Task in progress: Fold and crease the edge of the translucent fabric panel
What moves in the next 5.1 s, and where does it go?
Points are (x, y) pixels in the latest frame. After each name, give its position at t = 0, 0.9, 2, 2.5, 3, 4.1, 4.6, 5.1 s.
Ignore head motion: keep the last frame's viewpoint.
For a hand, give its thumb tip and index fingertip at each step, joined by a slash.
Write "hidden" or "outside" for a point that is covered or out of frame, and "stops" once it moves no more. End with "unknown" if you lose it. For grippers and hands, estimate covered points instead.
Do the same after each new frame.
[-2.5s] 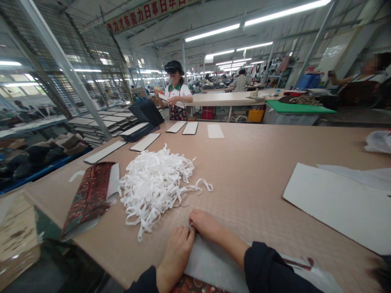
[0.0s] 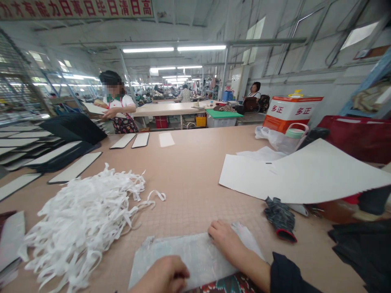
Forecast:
patterned fabric panel with translucent edge: (199, 262) (199, 265) (170, 261) (155, 264) (155, 264) (187, 268) (195, 269) (192, 270)
white fabric strip: (155, 194) (155, 194) (155, 194) (147, 205) (150, 224) (193, 245) (194, 244) (196, 242)
left hand: (186, 274)/(190, 272) (170, 260)/(173, 250) (161, 279)/(159, 282) (137, 251)/(140, 249) (160, 254)/(158, 250) (141, 259)/(145, 252) (144, 255)/(147, 250) (143, 255)/(146, 250)
right hand: (216, 238)/(212, 239) (236, 244)/(230, 243) (158, 257)/(141, 252) (139, 235)/(139, 237) (151, 237)/(152, 244) (222, 237)/(222, 236) (227, 236)/(227, 235) (227, 232)/(228, 231)

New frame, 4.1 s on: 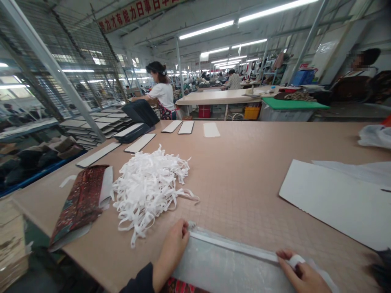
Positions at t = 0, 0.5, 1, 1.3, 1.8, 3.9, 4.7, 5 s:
patterned fabric panel with translucent edge: (229, 269) (240, 276) (237, 276) (245, 276) (259, 271) (251, 271) (269, 274) (272, 272)
white fabric strip: (235, 247) (237, 247) (240, 246) (237, 249) (218, 251) (236, 239) (230, 238) (230, 236)
left hand: (184, 235)/(188, 230) (186, 232)/(189, 229) (185, 232)/(189, 229) (186, 232)/(188, 228) (210, 250)/(214, 254) (189, 242)/(208, 235) (240, 257)/(252, 251) (242, 259)/(257, 249)
right hand: (280, 260)/(277, 257) (290, 263)/(287, 260) (292, 259)/(292, 257) (330, 268)/(326, 264) (228, 270)/(220, 270) (307, 263)/(306, 266) (319, 264)/(316, 267) (319, 263)/(316, 264)

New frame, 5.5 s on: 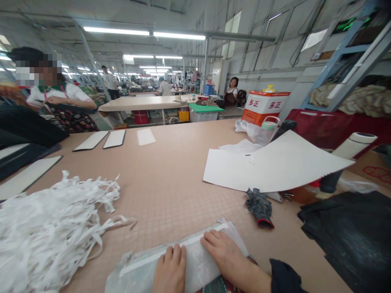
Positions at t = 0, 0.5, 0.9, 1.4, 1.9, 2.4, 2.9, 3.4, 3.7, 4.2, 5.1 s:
patterned fabric panel with translucent edge: (192, 265) (199, 258) (222, 254) (226, 254) (227, 253) (226, 253) (224, 257) (216, 261) (195, 267) (174, 287) outside
left hand: (172, 270)/(184, 248) (156, 258)/(168, 252) (218, 224)/(218, 226) (218, 227)/(222, 226) (217, 231)/(223, 223) (217, 231)/(222, 224) (216, 231)/(222, 225) (209, 238)/(213, 235) (178, 253)/(184, 249) (142, 274)/(147, 275) outside/(123, 292)
right hand: (210, 251)/(201, 246) (235, 231)/(233, 233) (234, 230)/(233, 229) (229, 223)/(225, 220) (227, 219)/(224, 220) (224, 217)/(221, 216) (226, 220)/(218, 220) (223, 237)/(216, 234) (226, 239)/(216, 235) (203, 244)/(198, 249) (137, 275)/(133, 283)

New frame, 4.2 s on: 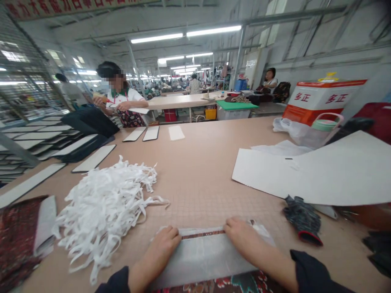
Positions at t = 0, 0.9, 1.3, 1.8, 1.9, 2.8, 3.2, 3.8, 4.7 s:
patterned fabric panel with translucent edge: (205, 260) (196, 269) (197, 272) (195, 270) (193, 269) (201, 261) (195, 262) stops
left hand: (176, 242)/(180, 245) (159, 257)/(163, 251) (158, 259)/(164, 252) (158, 260)/(162, 255) (158, 260)/(162, 255) (153, 252)/(153, 241) (157, 247)/(156, 239) (155, 255)/(161, 251) (154, 254)/(161, 242)
right hand: (231, 234)/(226, 238) (172, 242)/(169, 247) (167, 252)/(164, 254) (163, 249)/(161, 253) unknown

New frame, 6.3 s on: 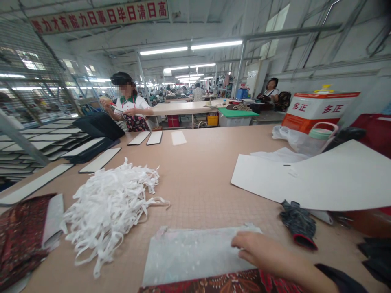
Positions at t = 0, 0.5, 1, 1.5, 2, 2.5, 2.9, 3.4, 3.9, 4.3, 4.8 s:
patterned fabric panel with translucent edge: (205, 259) (211, 254) (202, 254) (200, 251) (200, 251) (200, 251) (200, 251) (200, 251) (200, 251) (200, 262) (203, 262)
white fabric strip: (156, 203) (156, 203) (156, 203) (156, 203) (174, 188) (202, 211) (194, 218) (197, 219) (203, 237) stops
right hand: (245, 256)/(237, 257) (226, 242)/(220, 243) (252, 238)/(242, 233) (169, 223)/(166, 224) (193, 192)/(194, 197) (205, 217)/(202, 220) (219, 236)/(221, 244) (231, 233)/(230, 239) (246, 227)/(243, 229) (252, 237)/(250, 236) (250, 235)/(249, 236)

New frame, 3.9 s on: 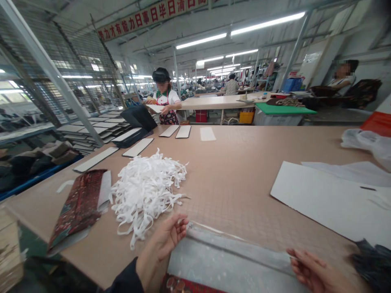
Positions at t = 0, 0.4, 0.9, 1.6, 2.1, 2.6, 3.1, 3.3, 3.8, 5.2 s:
patterned fabric panel with translucent edge: (226, 265) (229, 271) (231, 272) (234, 272) (240, 270) (240, 269) (242, 270) (245, 270) (250, 271) (275, 279)
white fabric strip: (235, 247) (236, 248) (236, 245) (239, 245) (237, 242) (236, 241) (236, 240) (237, 239) (237, 239) (233, 236)
left hand: (182, 216)/(184, 216) (186, 235)/(184, 237) (184, 234)/(186, 235) (184, 239)/(189, 236) (189, 246)/(208, 237) (192, 245)/(208, 238) (207, 247)/(221, 240) (212, 246)/(224, 241) (226, 249)/(235, 243) (258, 258)/(267, 250)
right hand: (295, 254)/(288, 254) (299, 267)/(294, 264) (296, 264)/(292, 263) (296, 263)/(293, 261) (293, 256)/(291, 257) (294, 256)/(292, 258) (295, 257)/(292, 258) (295, 257)/(292, 259) (294, 256)/(293, 258) (307, 258)/(297, 249)

